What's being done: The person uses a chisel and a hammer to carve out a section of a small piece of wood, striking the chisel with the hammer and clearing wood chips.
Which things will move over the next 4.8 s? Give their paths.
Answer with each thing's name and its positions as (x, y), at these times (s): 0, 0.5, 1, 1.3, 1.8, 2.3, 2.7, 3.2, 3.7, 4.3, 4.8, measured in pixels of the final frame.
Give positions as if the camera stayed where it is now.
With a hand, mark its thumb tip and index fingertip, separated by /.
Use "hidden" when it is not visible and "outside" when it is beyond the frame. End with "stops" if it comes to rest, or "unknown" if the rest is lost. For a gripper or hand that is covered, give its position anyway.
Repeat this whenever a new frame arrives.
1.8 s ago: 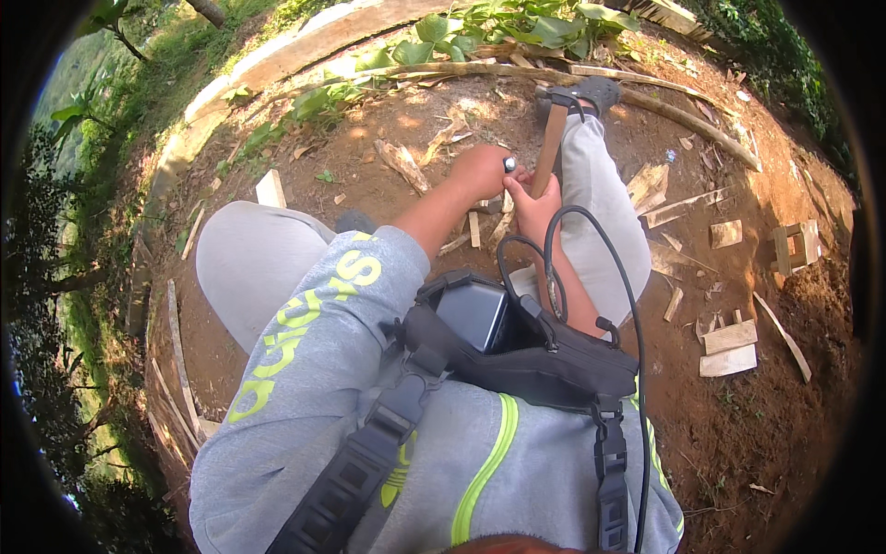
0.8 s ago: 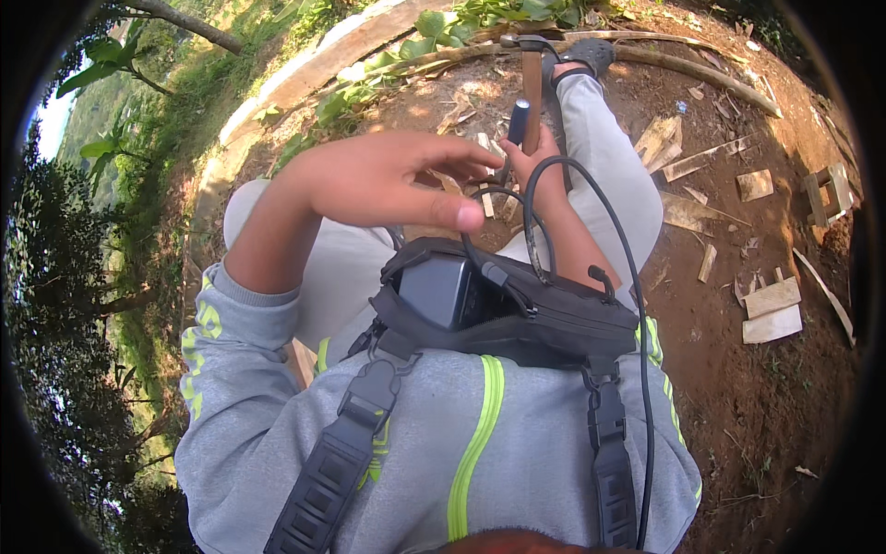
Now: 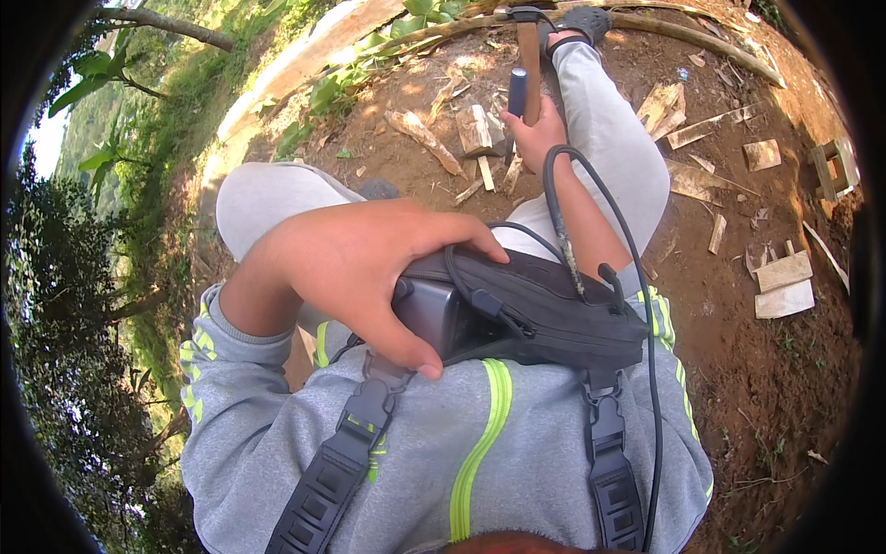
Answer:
wooden-handled claw hammer: (529, 66) (525, 67) (532, 68) (533, 66) (534, 67) (532, 75) (524, 74) (510, 60) (528, 124) (514, 77) (518, 89)
blue-handled chisel: (515, 107) (510, 108) (517, 110) (519, 107) (520, 110) (520, 115) (517, 120) (515, 122) stops
left hand: (420, 370)/(492, 255) (391, 313)/(434, 126) (399, 281)/outside (398, 271)/outside (392, 256)/(451, 22) (359, 212)/(403, 37) (336, 178)/(364, 39) (437, 211)/(481, 146) (387, 147)/(417, 61) (357, 267)/(411, 125) (417, 342)/(459, 231)
right hand: (502, 113)/(523, 102) (504, 114)/(524, 103) (507, 113)/(526, 104) (506, 116)/(524, 108) (508, 116)/(525, 111) (508, 124)/(524, 118) (505, 128)/(520, 121) (502, 134)/(516, 124) stops

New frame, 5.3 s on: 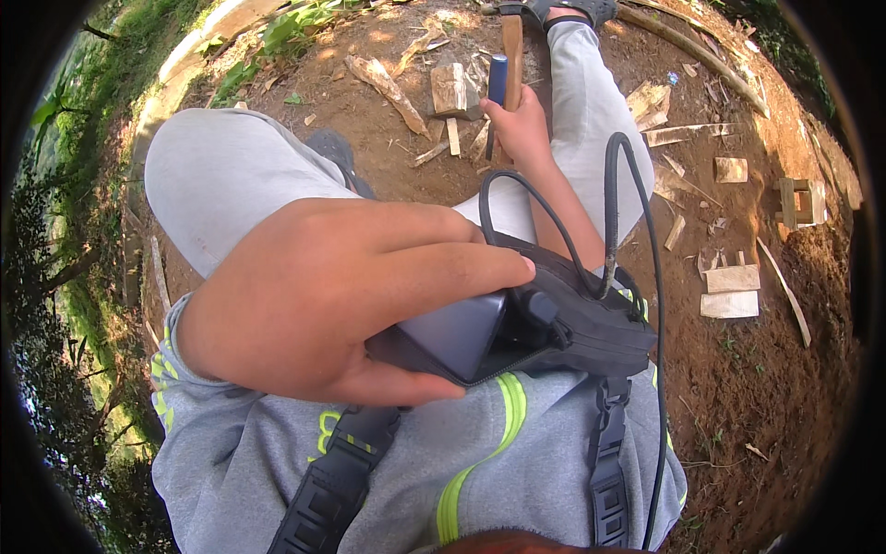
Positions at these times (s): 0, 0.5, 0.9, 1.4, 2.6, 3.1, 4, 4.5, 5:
wooden-handled claw hammer: (512, 58) (515, 58) (513, 58) (512, 57) (513, 54) (514, 57) (535, 39) (509, 36) (490, 83)
blue-handled chisel: (496, 94) (497, 92) (496, 93) (496, 92) (494, 89) (495, 90) (510, 70) (480, 62) (424, 13)
left hand: (429, 378)/(505, 264) (442, 383)/(523, 268) (445, 385)/(524, 271) (451, 388)/(535, 269) (482, 380)/(573, 247) (482, 378)/(567, 242) (504, 72)/(491, 41) (494, 50)/(481, 30) (435, 11)/outside
right hand: (483, 101)/(502, 94) (485, 100)/(502, 92) (486, 100)/(503, 91) (485, 100)/(503, 90) (483, 97)/(502, 85) (486, 98)/(502, 90) (487, 81)/(507, 75) (472, 86)/(498, 72) (501, 118)/(511, 116)

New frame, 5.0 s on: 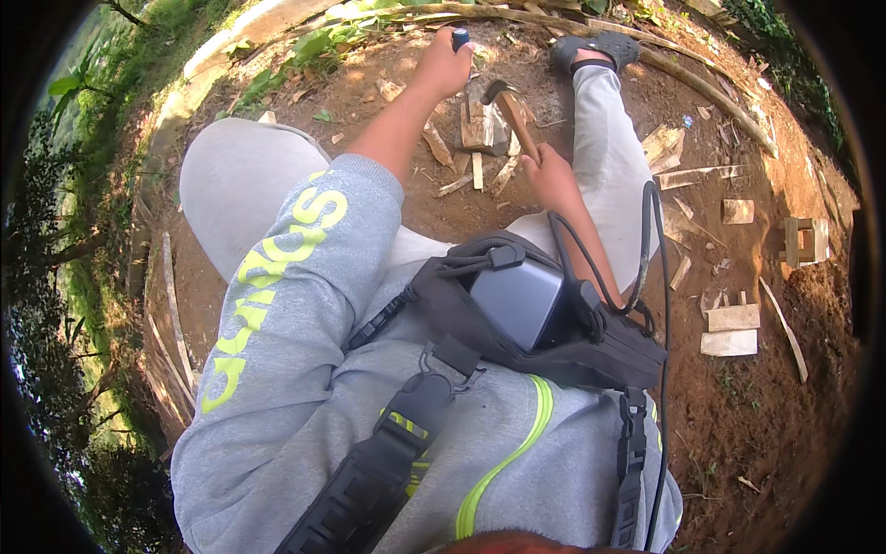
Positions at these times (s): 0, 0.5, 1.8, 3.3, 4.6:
wooden-handled claw hammer: (516, 122) (505, 135) (497, 165) (519, 138) (518, 138)
blue-handled chisel: (460, 47) (444, 54) (425, 57) (488, 82) (490, 76)
left hand: (471, 46)/(451, 31) (459, 52)/(438, 42) (436, 50)/(423, 57) (505, 81)/(497, 76) (505, 78)/(496, 73)
right hand: (525, 157)/(534, 155) (521, 166)/(532, 165) (530, 190)/(534, 187) (540, 173)/(547, 168) (538, 174)/(547, 171)

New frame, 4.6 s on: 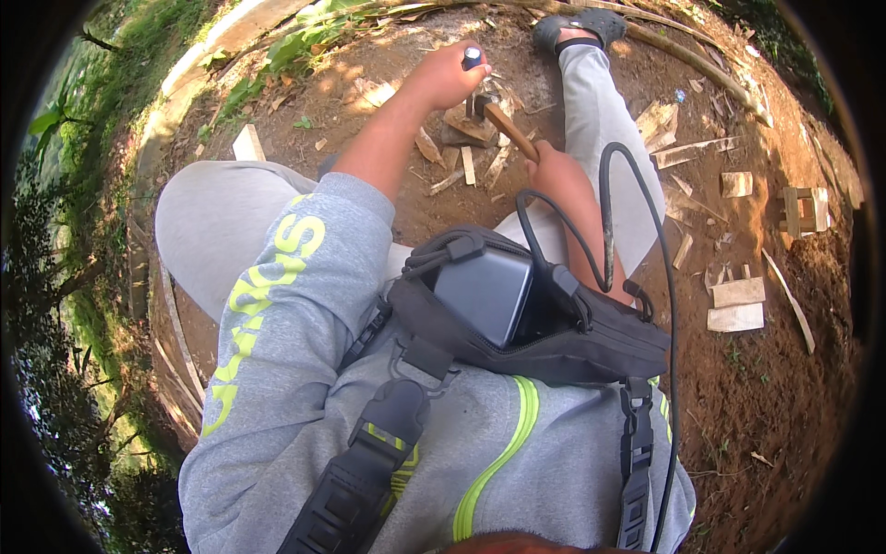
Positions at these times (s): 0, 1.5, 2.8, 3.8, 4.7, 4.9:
wooden-handled claw hammer: (508, 129) (509, 130) (542, 84) (538, 114) (547, 82) (534, 93)
blue-handled chisel: (472, 68) (479, 71) (478, 78) (452, 72) (460, 92) (402, 126)
small wood block: (469, 122) (469, 122) (469, 122) (469, 122) (497, 85) (467, 111)
left hand: (489, 69)/(478, 64) (494, 77)/(488, 69) (492, 85)/(482, 79) (466, 78)/(454, 75) (466, 113)/(466, 79) (440, 141)/(447, 102)
right hand: (531, 165)/(541, 161) (531, 166)/(540, 161) (557, 130)/(563, 139) (551, 141)/(563, 147) (556, 112)/(565, 121) (547, 122)/(556, 130)

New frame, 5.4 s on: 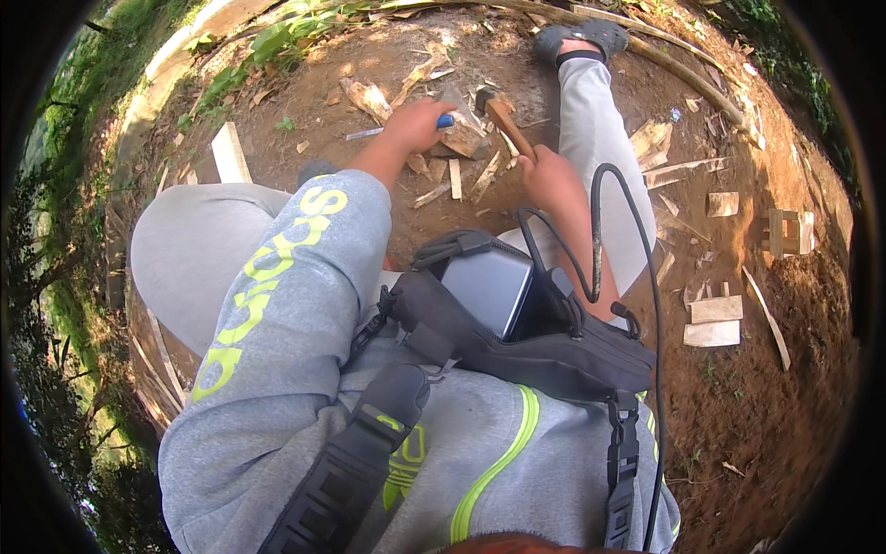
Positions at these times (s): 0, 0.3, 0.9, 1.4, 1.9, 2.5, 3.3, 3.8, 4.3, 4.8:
wooden-handled claw hammer: (508, 127) (506, 131) (501, 147) (508, 148) (508, 149) (507, 149) (532, 112) (551, 104) (544, 101) (524, 112)
blue-handled chisel: (408, 127) (414, 125) (428, 98) (444, 62) (447, 69) (460, 79) (465, 85) (471, 83) (476, 80) (462, 84)
left hand: (441, 135)/(454, 108) (446, 126)/(453, 99) (443, 106)/(434, 98) (483, 54)/(463, 72) (483, 61)/(460, 86) (495, 75)/(468, 92) (492, 89)/(470, 97) (500, 89)/(468, 101) (504, 86)/(473, 93) (492, 89)/(468, 97)
right hand: (524, 157)/(534, 160) (524, 160)/(534, 161) (523, 179)/(532, 180) (532, 182)/(537, 176) (529, 181)/(535, 178) (528, 181)/(535, 178) (549, 169)/(560, 165) (556, 164)/(566, 166) (550, 163)/(557, 161) (536, 168)/(547, 167)

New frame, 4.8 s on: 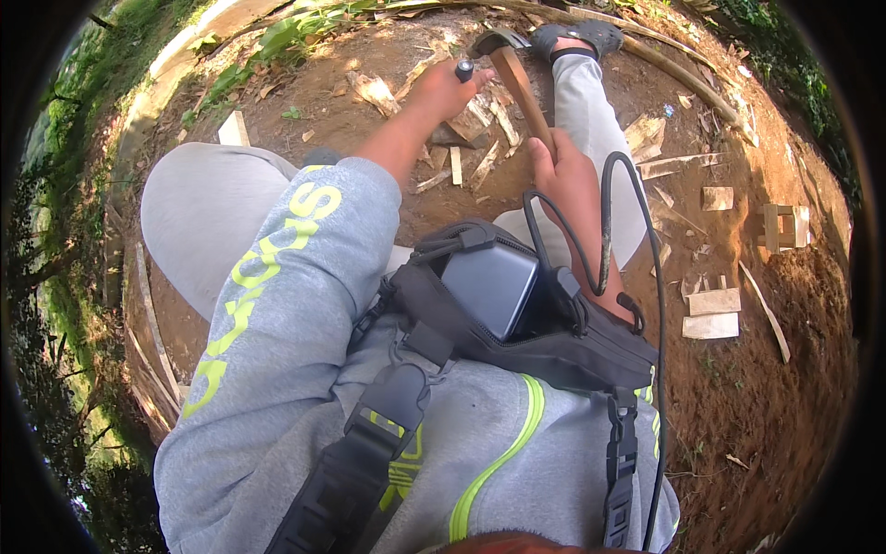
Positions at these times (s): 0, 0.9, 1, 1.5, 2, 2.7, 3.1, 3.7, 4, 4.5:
wooden-handled claw hammer: (522, 94) (507, 81) (515, 97) (492, 136) (496, 136) (497, 137) (497, 137) (497, 136) (497, 137) (537, 56)
blue-handled chisel: (464, 73) (442, 75) (439, 74) (407, 83) (443, 57) (464, 64) (472, 68) (474, 68) (476, 70) (456, 62)
left hand: (492, 78)/(469, 86) (471, 76)/(455, 87) (470, 73)/(455, 87) (397, 51)/(401, 67) (473, 54)/(453, 74) (485, 72)/(469, 71) (493, 78)/(473, 78) (501, 77)/(471, 78) (502, 80)/(472, 79) (477, 67)/(454, 77)
right hand: (533, 145)/(544, 146) (518, 136)/(527, 138) (519, 142)/(528, 146) (505, 169)/(517, 171) stops

